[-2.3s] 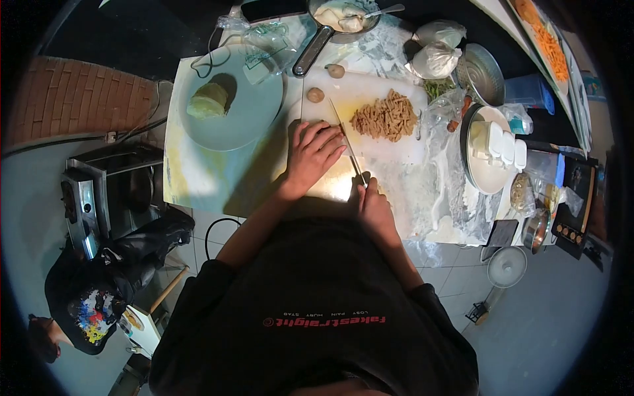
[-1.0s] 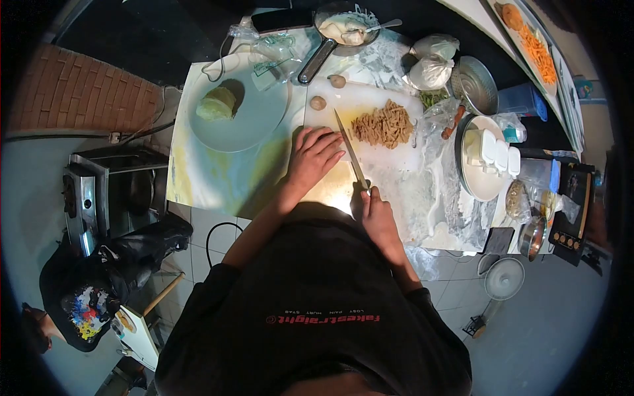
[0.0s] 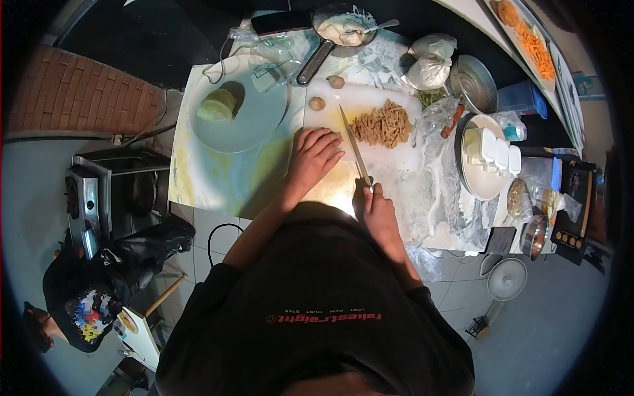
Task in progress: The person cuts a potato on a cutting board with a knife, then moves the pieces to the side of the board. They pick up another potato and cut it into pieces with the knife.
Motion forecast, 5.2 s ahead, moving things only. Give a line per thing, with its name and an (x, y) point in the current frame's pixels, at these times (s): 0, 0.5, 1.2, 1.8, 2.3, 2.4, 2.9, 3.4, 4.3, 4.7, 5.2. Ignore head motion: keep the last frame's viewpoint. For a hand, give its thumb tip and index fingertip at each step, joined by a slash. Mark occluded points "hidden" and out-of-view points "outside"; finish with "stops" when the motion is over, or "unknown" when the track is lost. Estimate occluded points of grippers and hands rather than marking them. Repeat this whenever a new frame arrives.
kitchen knife with dark handle: (360, 160) (354, 160) (354, 160) (369, 159) (361, 162) (359, 163) (365, 161) (374, 168) (370, 166) (365, 164) (353, 162)
left hand: (341, 154)/(339, 141) (340, 154)/(339, 141) (340, 154)/(339, 140) (346, 144)/(351, 137) (335, 134)/(337, 124) (328, 132)/(328, 120) (341, 136)/(338, 119) (347, 133)/(340, 114) (342, 138)/(347, 119) (330, 143)/(327, 129) (328, 141)/(331, 133)
right hand: (366, 189)/(373, 191) (363, 190)/(370, 191) (364, 185)/(372, 185) (376, 191)/(383, 194) (371, 193)/(375, 192) (370, 194)/(373, 194) (375, 196)/(385, 198) (383, 201)/(393, 203) (380, 200)/(387, 203) (375, 200)/(382, 202) (364, 192)/(369, 194)

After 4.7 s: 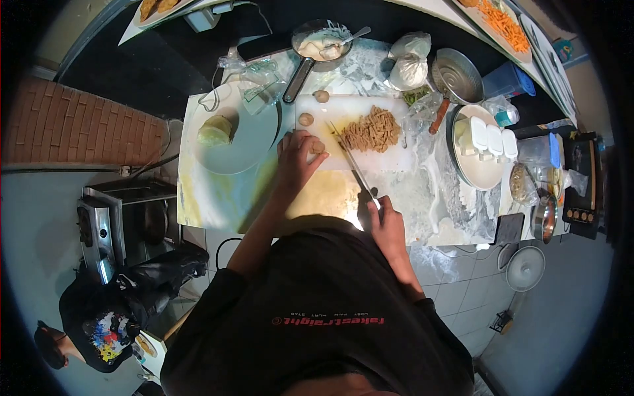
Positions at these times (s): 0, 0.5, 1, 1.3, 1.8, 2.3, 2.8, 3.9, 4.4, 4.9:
right hand: (371, 204)/(378, 205) (359, 197)/(365, 199) (364, 194)/(370, 198) (361, 202)/(366, 205) (363, 205)/(368, 205) (358, 203)/(364, 204) (356, 202)/(363, 204) (364, 198)/(374, 199) (357, 197)/(366, 198) (359, 198)/(367, 201)

